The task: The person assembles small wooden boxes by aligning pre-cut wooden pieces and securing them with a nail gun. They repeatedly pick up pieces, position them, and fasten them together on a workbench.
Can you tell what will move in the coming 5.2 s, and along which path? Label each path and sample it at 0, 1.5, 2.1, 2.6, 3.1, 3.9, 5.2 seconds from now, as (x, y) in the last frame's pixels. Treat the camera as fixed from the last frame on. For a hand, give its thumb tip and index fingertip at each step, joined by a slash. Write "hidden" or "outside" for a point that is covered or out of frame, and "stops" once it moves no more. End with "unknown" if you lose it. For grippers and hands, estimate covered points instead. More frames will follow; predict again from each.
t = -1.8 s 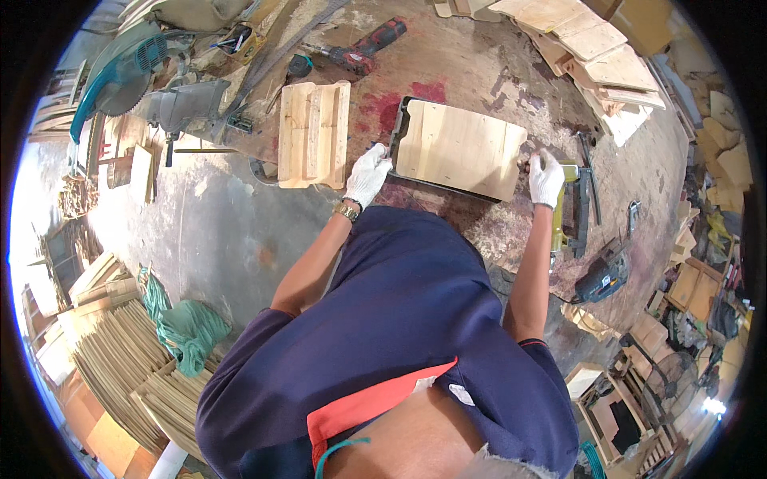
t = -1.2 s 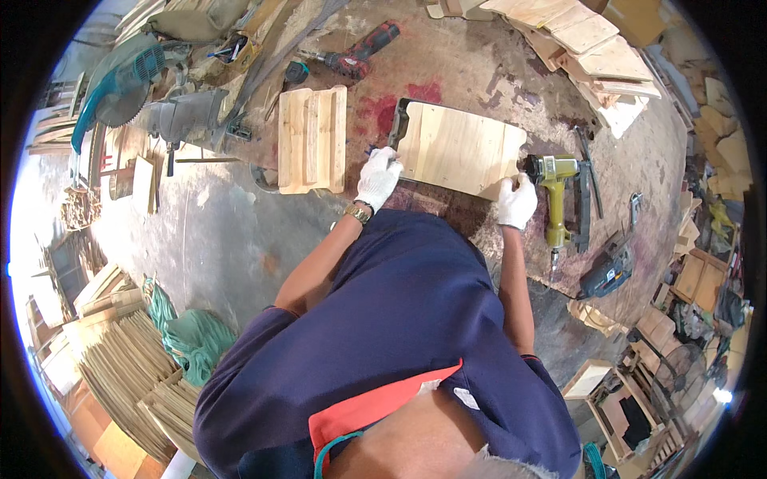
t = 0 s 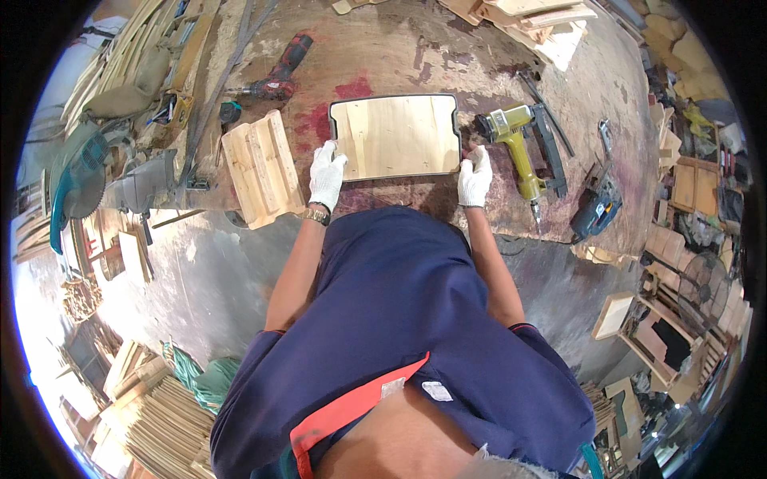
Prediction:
pale wooden panel with battens: (394, 137) (395, 140) (411, 118) (384, 107) (281, 152) (264, 176) (273, 165)
left hand: (344, 158)/(337, 146) (332, 148)/(336, 147) (378, 128)/(387, 120) (346, 158)/(311, 139) (243, 186)/(257, 172) (240, 206)/(239, 195) (268, 173)/(241, 174)
right hand: (466, 160)/(470, 144) (465, 168)/(467, 145) (420, 154)/(436, 122) (432, 108)/(429, 98) (340, 177)/(328, 162) (311, 185)/(315, 157) (391, 88)/(396, 85)

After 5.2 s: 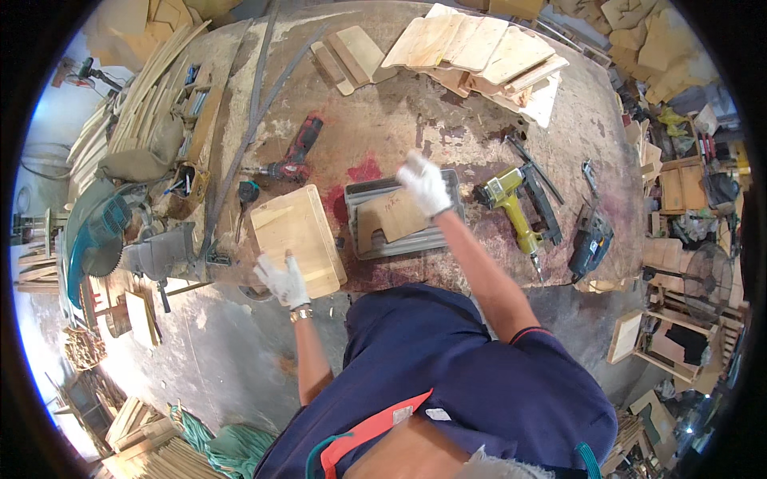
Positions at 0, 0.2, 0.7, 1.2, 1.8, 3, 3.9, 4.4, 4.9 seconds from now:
light wooden panel with reddish grain: (421, 43) (421, 43) (405, 60) (421, 199) (413, 208) (403, 212) stops
left hand: (289, 251)/(263, 252) (328, 244)/(301, 240) (334, 248)/(318, 238) (399, 237)/(397, 220) (357, 236)/(347, 231) (365, 232)/(355, 221) (347, 219)/(354, 215) (329, 213)/(350, 216) (353, 215)/(354, 216)
right hand: (399, 169)/(402, 165) (431, 85)/(431, 87) (432, 89)/(427, 89) (495, 211)/(471, 206) (470, 203)/(465, 198) (465, 223)/(464, 208) (465, 220)/(461, 204) (460, 217)/(458, 198) (464, 223)/(465, 204)

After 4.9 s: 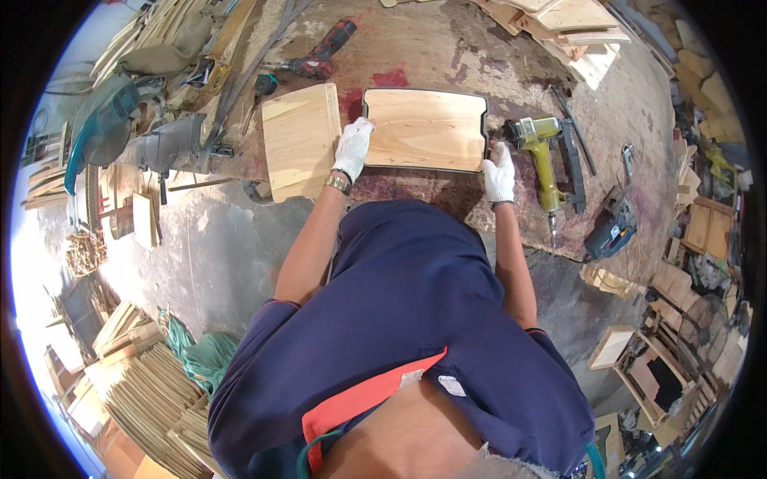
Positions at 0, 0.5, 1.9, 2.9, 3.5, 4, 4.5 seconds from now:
light wooden panel with reddish grain: (424, 129) (421, 129) (425, 118) (308, 146) (309, 142) (302, 142) (302, 142)
left hand: (370, 123)/(372, 126) (419, 107)/(419, 103) (374, 99)/(388, 99) (285, 156)/(270, 157) (281, 163)/(273, 159) (274, 156)/(261, 156) (317, 126)/(306, 115)
right hand: (486, 161)/(492, 142) (426, 170)/(437, 128) (432, 152)/(435, 122) (331, 141)/(345, 120) (327, 151)/(342, 137) (464, 49)/(471, 52) (536, 15)/(529, 18)

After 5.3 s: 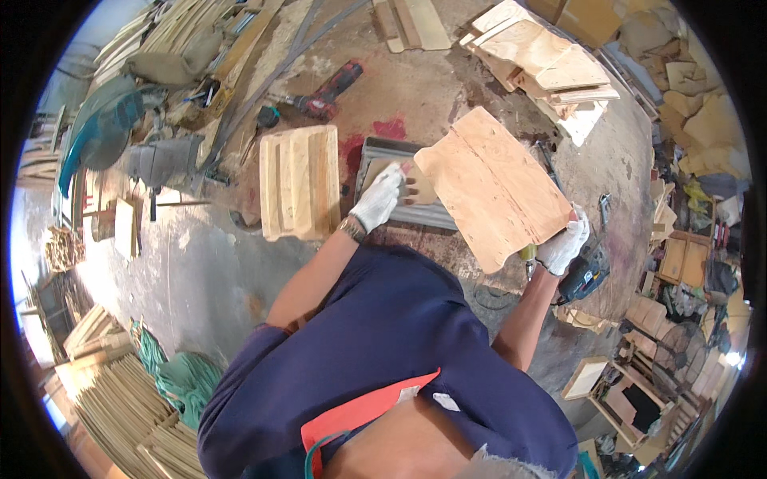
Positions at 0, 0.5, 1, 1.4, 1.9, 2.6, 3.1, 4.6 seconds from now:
pinkish wooden panel with dark seam: (494, 188) (455, 177) (445, 201) (422, 181) (415, 182) stops
left hand: (402, 170)/(408, 166) (436, 148)/(446, 125) (432, 179)/(425, 153) (354, 189)/(352, 181) (355, 188)/(352, 181) (365, 186)/(359, 175) (354, 174)/(362, 171) (348, 163)/(354, 158)
right hand: (569, 212)/(566, 207) (526, 222)/(557, 194) (494, 202)/(486, 208) (472, 178)/(466, 182) (463, 180)/(462, 194) (476, 213)/(476, 199) (471, 211)/(470, 195) (471, 215)/(470, 194)

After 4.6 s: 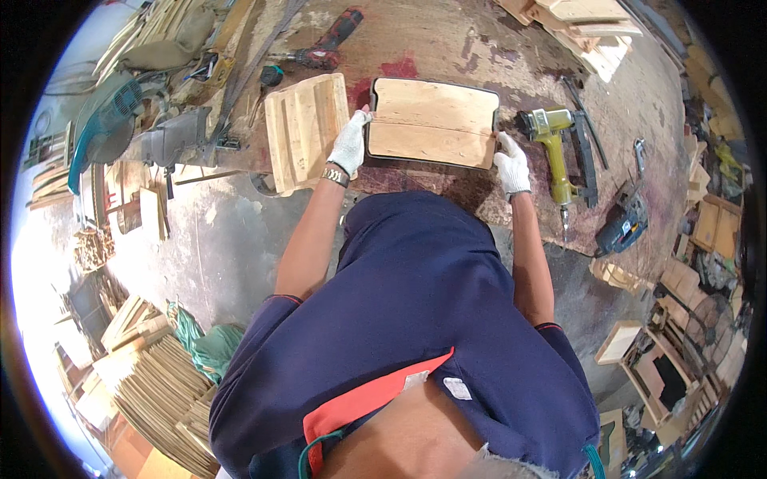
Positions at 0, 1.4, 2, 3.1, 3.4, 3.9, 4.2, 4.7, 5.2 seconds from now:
pinkish wooden panel with dark seam: (431, 123) (452, 90) (330, 122) (333, 135) (332, 133) (328, 136) (318, 138) (309, 135) (309, 135)
left hand: (359, 109)/(367, 105) (366, 122)/(367, 104) (302, 164)/(301, 138) (302, 160)/(284, 150) (304, 155)/(286, 140) (302, 153)/(277, 139) (302, 140)/(283, 136) (297, 129)/(263, 123) (372, 118)/(342, 99)
right hand: (498, 156)/(496, 134) (490, 108)/(495, 92) (371, 107)/(384, 89) (360, 130)/(382, 122) (355, 127)/(368, 120) (346, 134)/(372, 115) (368, 146)/(380, 136) (512, 53)/(508, 52) (535, 12)/(527, 15)

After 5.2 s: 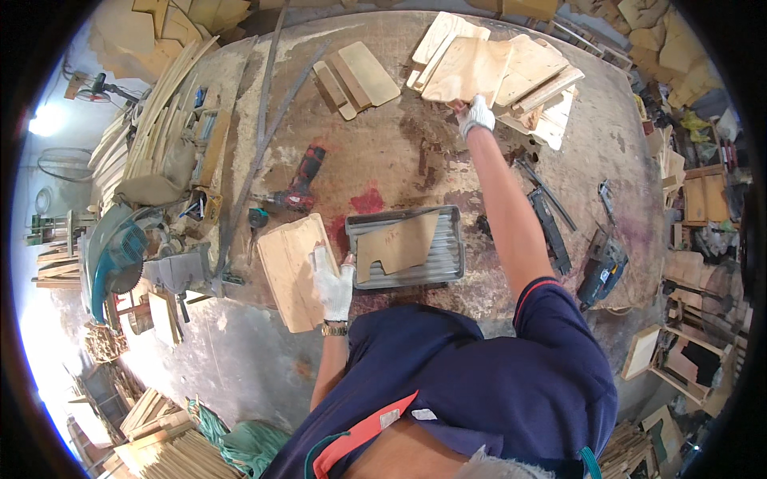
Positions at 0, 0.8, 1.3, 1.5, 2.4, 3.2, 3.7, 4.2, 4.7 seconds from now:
wooden panel with wavy grain: (469, 71) (412, 251) (414, 257) (403, 251) stops
left hand: (351, 258)/(323, 243) (353, 250)/(357, 238) (367, 284)/(354, 275) (369, 281)/(355, 270) (362, 260)/(352, 248) (335, 241)/(350, 245) (337, 240)/(353, 239) stops
right hand: (479, 94)/(473, 99) (489, 233)/(479, 237) (467, 225)/(464, 228) (454, 214)/(455, 220) (475, 241)/(473, 228) (459, 240)/(459, 226) (464, 242)/(461, 224) (468, 254)/(470, 235) (456, 244)/(458, 225)

